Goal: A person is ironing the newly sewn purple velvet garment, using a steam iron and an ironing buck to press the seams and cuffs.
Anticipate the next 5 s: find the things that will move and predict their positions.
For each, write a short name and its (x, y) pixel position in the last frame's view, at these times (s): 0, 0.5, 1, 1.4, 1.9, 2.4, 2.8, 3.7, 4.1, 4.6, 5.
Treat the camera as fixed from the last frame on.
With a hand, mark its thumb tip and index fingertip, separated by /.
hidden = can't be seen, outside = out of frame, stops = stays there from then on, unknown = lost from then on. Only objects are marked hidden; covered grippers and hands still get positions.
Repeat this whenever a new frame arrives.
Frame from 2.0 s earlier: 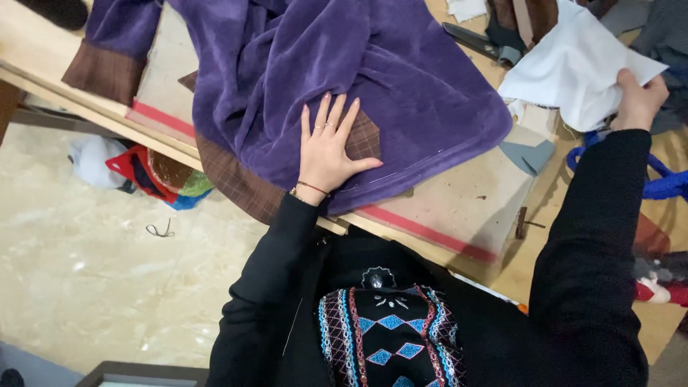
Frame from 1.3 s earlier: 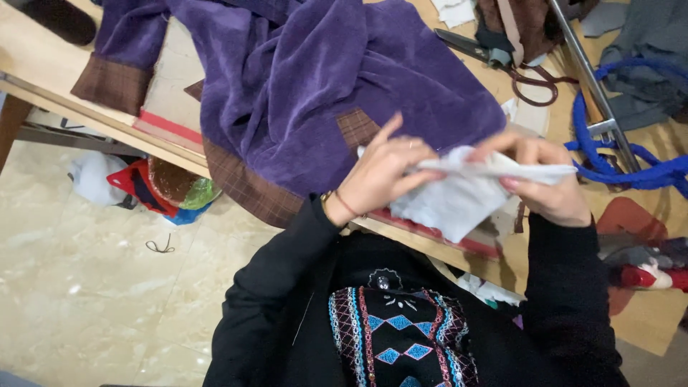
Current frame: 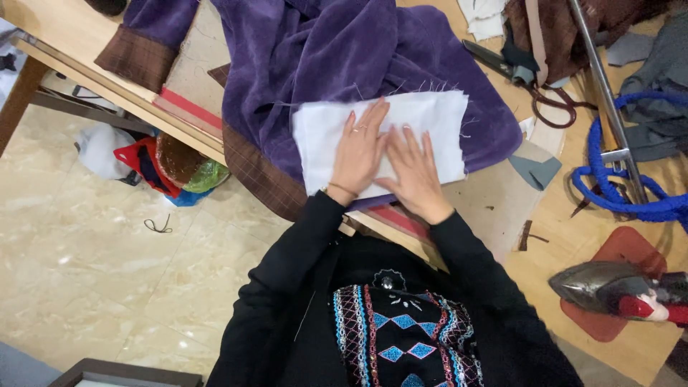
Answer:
white pressing cloth: (381, 142) (377, 151) (362, 155) (363, 146) stops
steam iron with red handle: (618, 290) (574, 271) (554, 262) (463, 171) (392, 128) (388, 128) (393, 138) (388, 134) (398, 159) (389, 128) (393, 132)
left hand: (387, 140)/(390, 117) (416, 156)/(406, 117) (419, 199)/(418, 154) (388, 219)/(397, 186) (381, 220)/(388, 196) (380, 220)/(382, 203) (379, 223)/(381, 205) (370, 227)/(374, 215) (358, 226)/(362, 216) (324, 208)/(327, 194) (306, 190)/(303, 176)

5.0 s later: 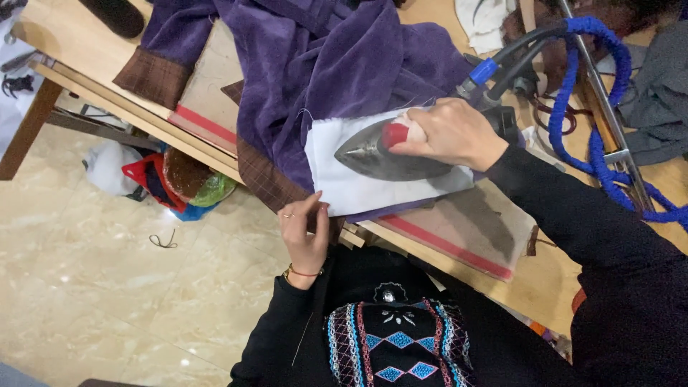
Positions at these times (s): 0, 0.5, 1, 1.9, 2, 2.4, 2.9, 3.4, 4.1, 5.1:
purple velvet garment with brown plaid trim: (339, 86) (339, 86) (339, 86) (339, 86) (339, 86) (339, 86) (339, 86) (355, 98) (406, 92) (372, 63)
white pressing cloth: (385, 163) (391, 148) (396, 153) (396, 155) (402, 158) (567, 100) (592, 74) stops
steam iron with red handle: (406, 148) (450, 192) (585, 291) (625, 305) stops
left hand: (322, 205)/(319, 191) (391, 167)/(382, 133) (421, 179)/(420, 141) (376, 134)/(366, 135) (390, 166)/(384, 171) (371, 216)/(371, 198) (343, 216)/(345, 199) (281, 167)/(263, 157) (374, 195)/(375, 174) (318, 99)/(323, 84)
right hand: (392, 151)/(418, 127) (442, 213)/(462, 181) (593, 279)/(601, 294) (503, 202)/(508, 189) (446, 197)/(455, 175) (564, 147)/(606, 100) (370, 179)/(378, 133) (368, 219)/(384, 166) (511, 189)/(508, 172) (460, 104)/(450, 118)

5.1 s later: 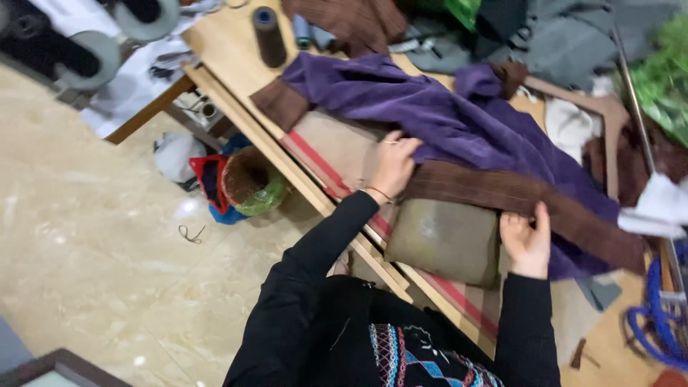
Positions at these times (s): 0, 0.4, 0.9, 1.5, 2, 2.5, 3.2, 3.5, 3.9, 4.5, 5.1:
purple velvet garment with brown plaid trim: (462, 140) (476, 158) (539, 121) (453, 135) (439, 173) (435, 170) (442, 160) stops
white pressing cloth: (658, 206) (658, 206) (658, 206) (658, 206) (658, 206) (658, 206) (658, 206) (658, 206) (658, 206) (680, 206) outside
left hand: (412, 156)/(423, 146) (466, 197)/(473, 176) (348, 139)/(356, 126) (360, 209)/(374, 196) (394, 286)/(391, 277) (425, 205)/(418, 190) (454, 230)/(461, 195) (452, 241)/(457, 215) (463, 207)/(473, 196) (487, 255)/(491, 221) (469, 310)/(482, 277)
right hand: (543, 199)/(528, 207) (582, 199)/(547, 175) unknown

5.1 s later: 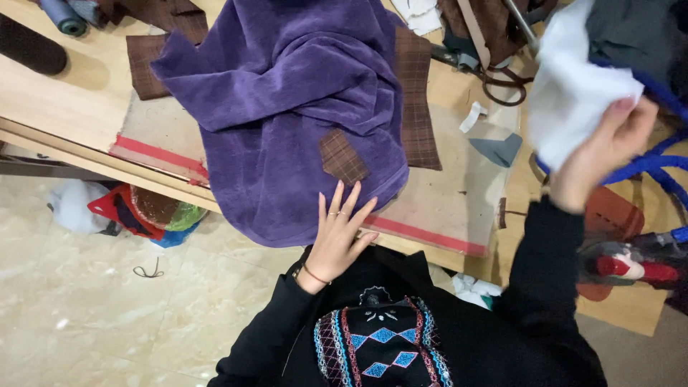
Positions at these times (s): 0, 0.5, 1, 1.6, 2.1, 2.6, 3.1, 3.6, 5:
white pressing cloth: (575, 91) (377, 235) (331, 173) (339, 165) (340, 169) (337, 165) (319, 159) stops
steam iron with red handle: (623, 261) (623, 261) (623, 261) (623, 261) (623, 261) (596, 264) (409, 213) (329, 171) (329, 170)
left hand: (377, 234)/(374, 198) (363, 250)/(363, 243) (289, 161)/(283, 161) (340, 189)/(336, 128) (376, 164)/(367, 124) (359, 174)/(343, 136) (301, 173)/(292, 146) (259, 162)/(252, 148) (207, 166)/(210, 159)
right hand: (611, 104)/(601, 113) (380, 268)/(372, 243) (348, 142)/(351, 140) (333, 204)/(336, 170) (511, 243)/(541, 214) (600, 275)/(614, 267) (416, 204)/(435, 175) (318, 155)/(352, 146) (323, 157)/(361, 144)

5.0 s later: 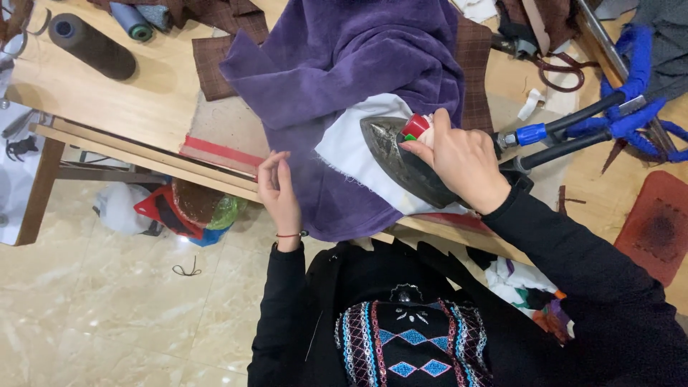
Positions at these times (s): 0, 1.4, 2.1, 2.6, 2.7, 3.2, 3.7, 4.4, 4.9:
white pressing cloth: (382, 151) (382, 151) (382, 151) (382, 151) (382, 151) (382, 151) (406, 161) (428, 161) (584, 91)
steam iron with red handle: (417, 159) (426, 169) (428, 163) (439, 164) (436, 155) (459, 175) (618, 237) (665, 250) (665, 250)
left hand: (283, 162)/(285, 154) (258, 148)/(238, 138) (308, 169)/(299, 159) (310, 180)/(297, 168) (317, 178)/(305, 165) (341, 164)/(327, 150) (362, 159)/(343, 138) (390, 168)/(390, 165) (431, 184)/(428, 153)
right hand: (405, 147)/(440, 132) (411, 164)/(445, 151) (404, 153)/(438, 141) (412, 153)/(444, 140) (406, 149)/(437, 134) (447, 170)/(456, 151) (619, 238)/(613, 221) (592, 201)/(612, 152) (643, 84)/(657, 75)

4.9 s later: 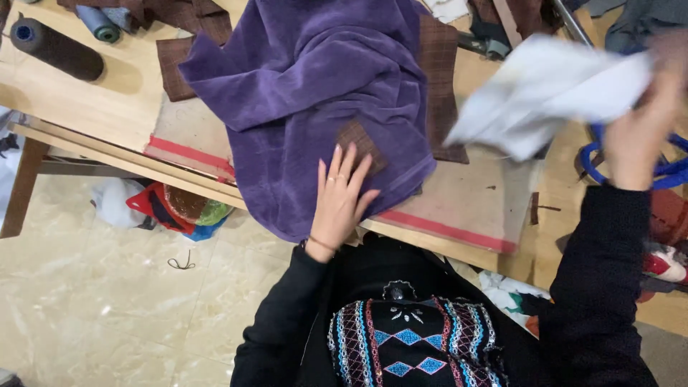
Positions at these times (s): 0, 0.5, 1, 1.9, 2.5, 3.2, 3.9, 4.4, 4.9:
purple velvet garment with brown plaid trim: (323, 108) (323, 108) (323, 105) (297, 104) (299, 105) (302, 102) (298, 102) (289, 97) (296, 95)
white pressing cloth: (548, 95) (562, 77) stops
steam iron with red handle: (658, 263) (658, 263) (658, 263) (658, 263) (658, 263) (658, 263) (624, 264) (544, 235) (364, 169)
left hand: (380, 190)/(375, 158) (389, 179)/(388, 141) (362, 212)/(373, 184) (240, 187)/(235, 163) (338, 179)/(335, 160) (337, 156)/(345, 137) (283, 187)/(273, 171) (310, 159)/(293, 182) (313, 160)/(303, 157)
right hand: (605, 88)/(618, 79) (471, 154)/(490, 138) (473, 139)/(470, 139) (356, 169)/(360, 166) (433, 141)/(432, 142) (411, 71)/(413, 63) (637, 283)/(661, 243) (563, 239)/(575, 215) (371, 181)/(394, 148)

